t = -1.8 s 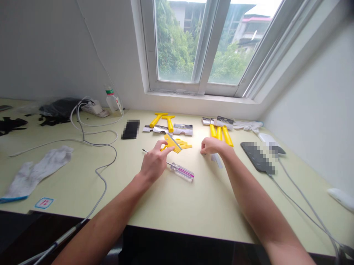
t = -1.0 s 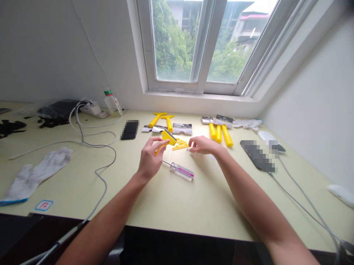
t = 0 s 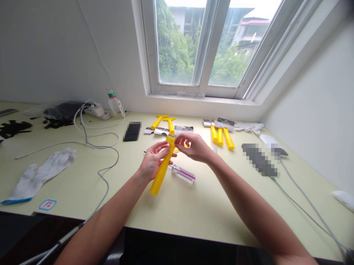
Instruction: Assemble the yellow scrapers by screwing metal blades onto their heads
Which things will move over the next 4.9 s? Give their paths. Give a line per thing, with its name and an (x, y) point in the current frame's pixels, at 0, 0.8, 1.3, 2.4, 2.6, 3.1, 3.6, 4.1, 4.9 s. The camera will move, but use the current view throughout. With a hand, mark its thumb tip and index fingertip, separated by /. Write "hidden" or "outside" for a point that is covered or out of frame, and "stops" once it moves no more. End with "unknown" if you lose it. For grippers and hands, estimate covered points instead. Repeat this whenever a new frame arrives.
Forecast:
yellow scraper with blade: (163, 166) (160, 164) (161, 163) (165, 166) (166, 166) (165, 167) (165, 167) (166, 167) (156, 159)
screwdriver with clear purple handle: (174, 169) (174, 169) (174, 169) (174, 169) (174, 169) (174, 169) (174, 169) (174, 169) (190, 146)
left hand: (171, 148)/(170, 142) (168, 145)/(165, 139) (168, 145)/(165, 140) (173, 149)/(170, 143) (174, 149)/(172, 144) (173, 150)/(172, 145) (173, 150)/(171, 148) (174, 151)/(170, 147) (159, 142)/(154, 138)
right hand: (178, 145)/(176, 145) (214, 149)/(209, 149) (211, 150)/(208, 152) (179, 143)/(177, 139) (177, 144)/(175, 142) (175, 144)/(177, 145) (173, 142)/(178, 138) (173, 141)/(175, 141) (199, 144)/(201, 143)

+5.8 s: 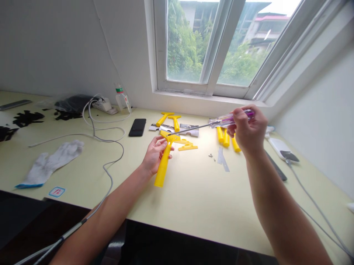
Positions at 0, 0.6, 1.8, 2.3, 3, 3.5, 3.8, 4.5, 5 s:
screwdriver with clear purple handle: (215, 124) (209, 129) (211, 125) (210, 127) (210, 128) (207, 126) (208, 126) (203, 128) (207, 126)
right hand: (234, 108)/(236, 116) (220, 126)/(225, 125) (223, 122)/(223, 114) (225, 120)/(226, 113) (225, 120)/(226, 115) (220, 124)/(223, 109) (220, 122)/(222, 109) (215, 126)/(217, 116) (222, 119)/(222, 118)

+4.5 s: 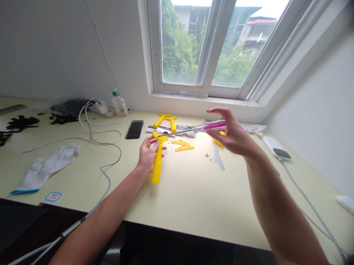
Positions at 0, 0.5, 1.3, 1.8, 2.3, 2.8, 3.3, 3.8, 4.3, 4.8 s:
yellow scraper with blade: (158, 158) (160, 158) (159, 156) (159, 154) (158, 149) (158, 146) (164, 149) (168, 152) stops
screwdriver with clear purple handle: (198, 129) (202, 127) (175, 157) stops
black and white cardboard sleeve: (185, 131) (185, 131) (185, 131) (183, 130) (186, 144) (178, 166) (176, 167) (180, 184) (180, 175) (179, 171)
left hand: (162, 142)/(158, 137) (162, 142)/(158, 137) (160, 139)/(159, 134) (161, 139)/(153, 142) (154, 135)/(151, 134) (148, 132)/(143, 133) (160, 136)/(151, 134) (166, 140)/(158, 134) (165, 140)/(158, 135) (166, 141)/(162, 138)
right hand: (208, 127)/(211, 117) (215, 120)/(215, 118) (183, 149)/(186, 153) (186, 135)/(192, 127) (194, 150)/(200, 134) (188, 168)/(192, 150) (187, 165)/(188, 149) (183, 175)/(178, 161) (188, 167)/(189, 159) (189, 162)/(190, 162)

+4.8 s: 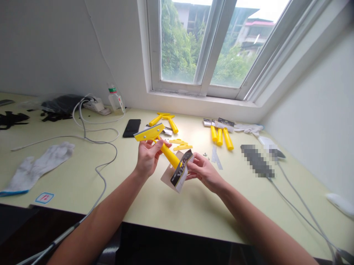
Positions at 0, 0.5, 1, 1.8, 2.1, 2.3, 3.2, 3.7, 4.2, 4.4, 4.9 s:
yellow scraper with blade: (166, 152) (171, 154) (177, 158) (212, 187) (205, 184) (200, 183) (208, 134) (205, 135) (209, 132) stops
black and white cardboard sleeve: (178, 171) (180, 172) (180, 168) (195, 165) (189, 160) (185, 156) (206, 118) (206, 122) stops
yellow scraper handle: (173, 124) (173, 124) (173, 124) (173, 124) (173, 124) (173, 124) (173, 124) (173, 124) (171, 122) (175, 122) (159, 139)
left hand: (165, 140)/(160, 137) (167, 141)/(165, 139) (177, 150)/(175, 149) (178, 160)/(187, 149) (184, 160)/(185, 156) (179, 152)/(175, 150) (172, 147)/(176, 148) (175, 151)/(180, 151) (177, 153)/(180, 158) (174, 151)/(178, 155) (163, 142)/(165, 144)
right hand: (188, 162)/(188, 162) (187, 172)/(182, 161) (188, 164)/(192, 146) (199, 156)/(200, 145) (195, 159)/(196, 145) (194, 159)/(198, 140) (204, 122)/(207, 116) (206, 127)/(208, 125) (171, 124)/(176, 126) (174, 122)/(176, 126) (169, 158)/(170, 162)

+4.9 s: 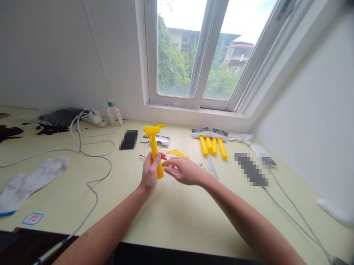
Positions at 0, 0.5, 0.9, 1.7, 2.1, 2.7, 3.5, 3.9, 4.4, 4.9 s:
yellow scraper handle: (155, 150) (153, 152) (151, 151) (161, 153) (172, 155) (172, 157) (173, 157) (173, 159) (173, 160) (168, 159)
left hand: (160, 153)/(161, 155) (163, 152)/(155, 156) (162, 152)/(155, 156) (163, 153)/(162, 159) (172, 164)/(164, 163) (169, 164)/(164, 163) (167, 165)/(166, 162) (167, 166)/(172, 154) (167, 169)/(174, 153) (171, 165)/(171, 149)
right hand: (166, 169)/(167, 173) (168, 151)/(166, 152) (169, 147)/(167, 148) (178, 137)/(177, 138) (191, 141)/(191, 142) (183, 146)/(183, 147) (179, 145)/(178, 140) (178, 147)/(176, 143) (177, 152)/(173, 147) (211, 163)/(210, 161)

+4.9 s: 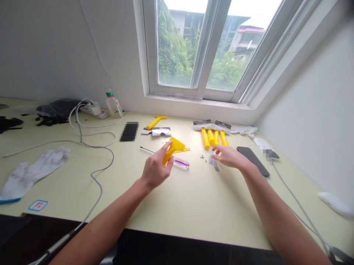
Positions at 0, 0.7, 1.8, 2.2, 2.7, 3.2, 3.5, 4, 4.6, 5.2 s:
yellow scraper handle: (169, 152) (164, 162) (162, 175) (161, 175) (161, 174) (161, 174) (164, 177) (164, 179) (162, 181) (162, 180)
flat metal blade: (212, 160) (221, 165) (187, 154) (186, 179) (188, 173) (191, 169) (186, 154) (180, 154) (178, 154) (177, 153)
left hand: (172, 158)/(172, 142) (175, 156)/(173, 151) (175, 159)/(172, 160) (175, 161)/(173, 161) (174, 159)/(171, 158) (173, 159)/(172, 158) (177, 160)/(176, 162) (180, 162)/(176, 166) (179, 159)/(175, 164) (178, 158)/(174, 164)
right hand: (213, 156)/(212, 154) (217, 164)/(213, 155) (184, 154)/(180, 147) (186, 181)/(179, 175) (185, 174)/(174, 169) (189, 171)/(180, 166) (184, 153)/(182, 145) (178, 154)/(176, 145) stops

